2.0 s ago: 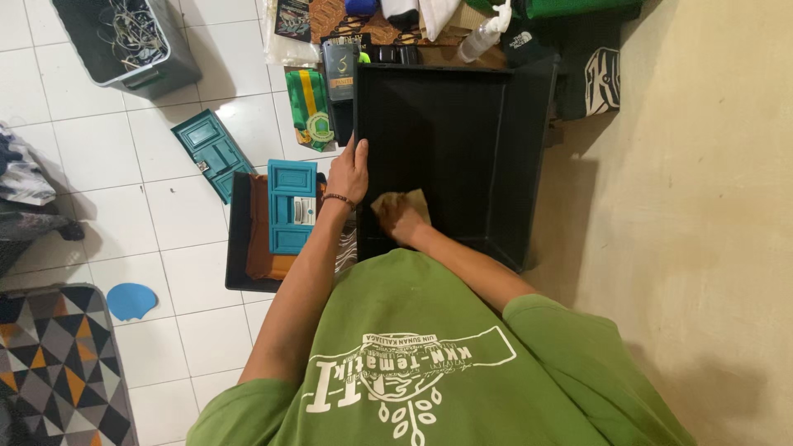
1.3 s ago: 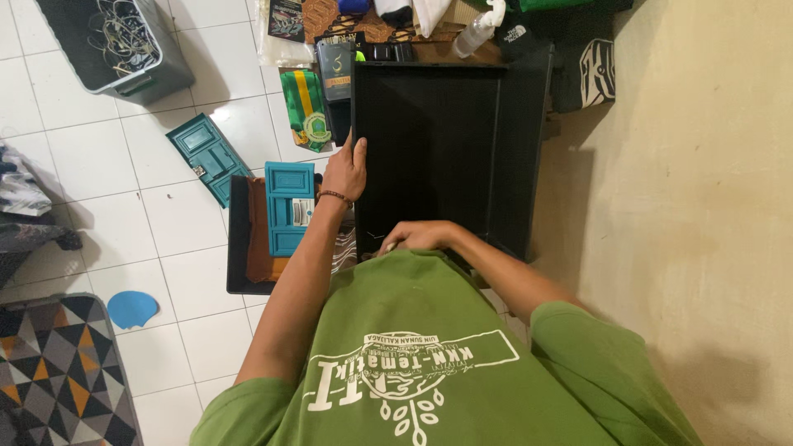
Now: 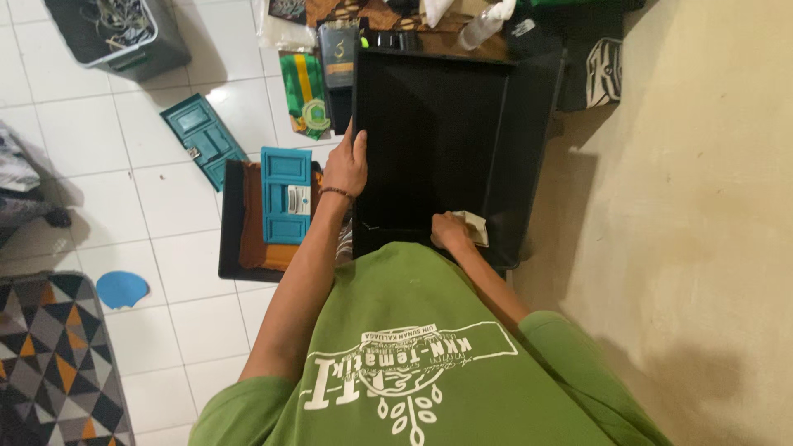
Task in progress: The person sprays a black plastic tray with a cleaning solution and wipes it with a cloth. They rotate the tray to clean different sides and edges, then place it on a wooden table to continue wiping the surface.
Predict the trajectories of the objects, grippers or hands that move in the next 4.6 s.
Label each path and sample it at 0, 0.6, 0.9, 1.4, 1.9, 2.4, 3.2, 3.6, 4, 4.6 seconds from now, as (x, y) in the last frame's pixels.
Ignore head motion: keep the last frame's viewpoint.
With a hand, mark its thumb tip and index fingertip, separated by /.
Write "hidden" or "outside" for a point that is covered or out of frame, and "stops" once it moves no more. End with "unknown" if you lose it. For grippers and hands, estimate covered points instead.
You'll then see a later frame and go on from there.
beige cloth: (471, 228) (376, 222) (399, 232) (481, 73) (493, 110) (478, 188) (436, 233) (457, 209) (468, 211) (417, 229)
right hand: (440, 226)/(439, 230) (386, 234)/(374, 232) (401, 236)/(401, 236) (499, 74)/(485, 60) (490, 141)/(491, 120) (475, 219)/(478, 215) (434, 251)/(435, 253) (474, 214)/(456, 204) (465, 231)/(467, 217) (428, 232)/(423, 231)

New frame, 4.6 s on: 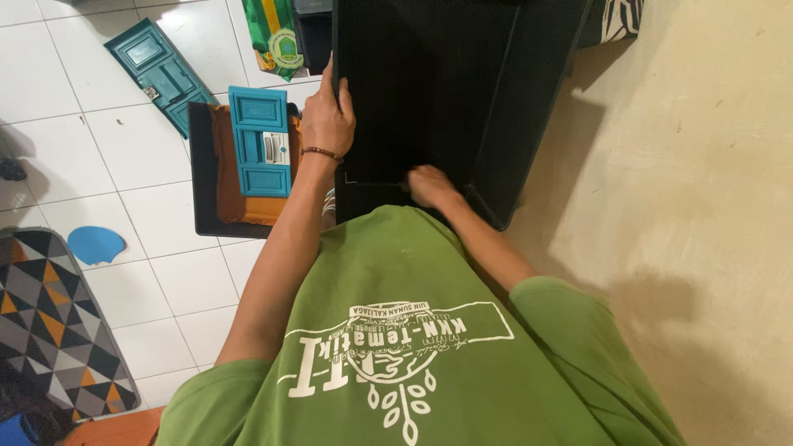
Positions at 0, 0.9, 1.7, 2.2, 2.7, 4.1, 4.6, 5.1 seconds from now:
beige cloth: (408, 185) (481, 166) (450, 211) (498, 40) (403, 14) (492, 24) (384, 42) (389, 158)
left hand: (343, 82)/(332, 48) (349, 85)/(340, 55) (345, 83)/(337, 52) (348, 85)/(338, 55) (353, 92)/(345, 61) (356, 95)/(347, 59) (359, 96)/(349, 53) (352, 95)/(343, 55)
right hand: (420, 188)/(414, 187) (464, 187)/(465, 187) (465, 214)/(467, 216) (501, 48)/(505, 22) (405, 29)/(395, 8) (495, 30)/(499, 13) (370, 51)/(359, 26) (382, 172)/(372, 165)

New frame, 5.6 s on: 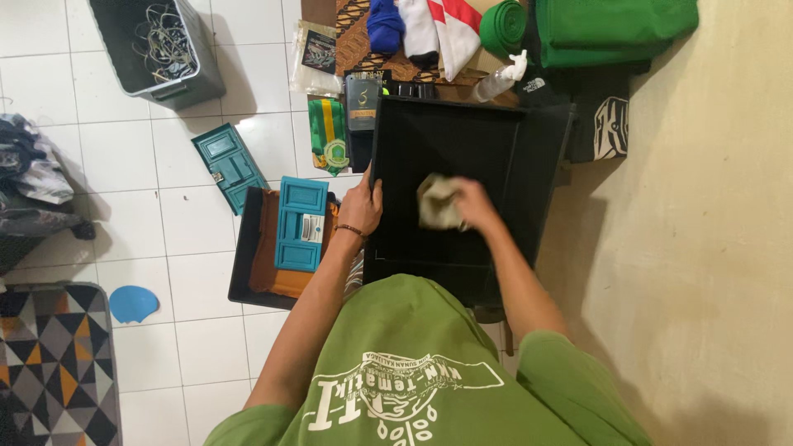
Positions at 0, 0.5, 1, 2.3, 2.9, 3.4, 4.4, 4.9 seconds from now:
beige cloth: (439, 202) (482, 157) (415, 207) (411, 209) (432, 220) (494, 151) (458, 261) (466, 200)
right hand: (458, 198)/(442, 183) (472, 176)/(467, 153) (420, 226)/(401, 215) (415, 231)/(401, 212) (446, 216)/(432, 205) (492, 172)/(487, 153) (422, 260)/(421, 252) (497, 208)/(506, 180)

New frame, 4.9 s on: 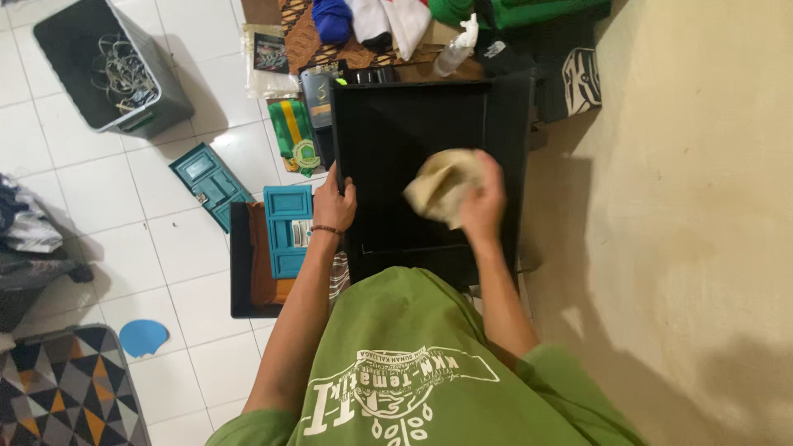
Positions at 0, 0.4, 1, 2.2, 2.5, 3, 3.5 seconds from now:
beige cloth: (442, 186) (514, 157) (493, 141) (482, 111) (477, 184) (477, 234) (403, 239)
right hand: (474, 189)/(478, 160) (521, 158)/(544, 132) (496, 159)/(502, 152) (476, 140)/(482, 138) (471, 213)/(473, 213) (472, 249)/(460, 233) (419, 240)/(404, 220)

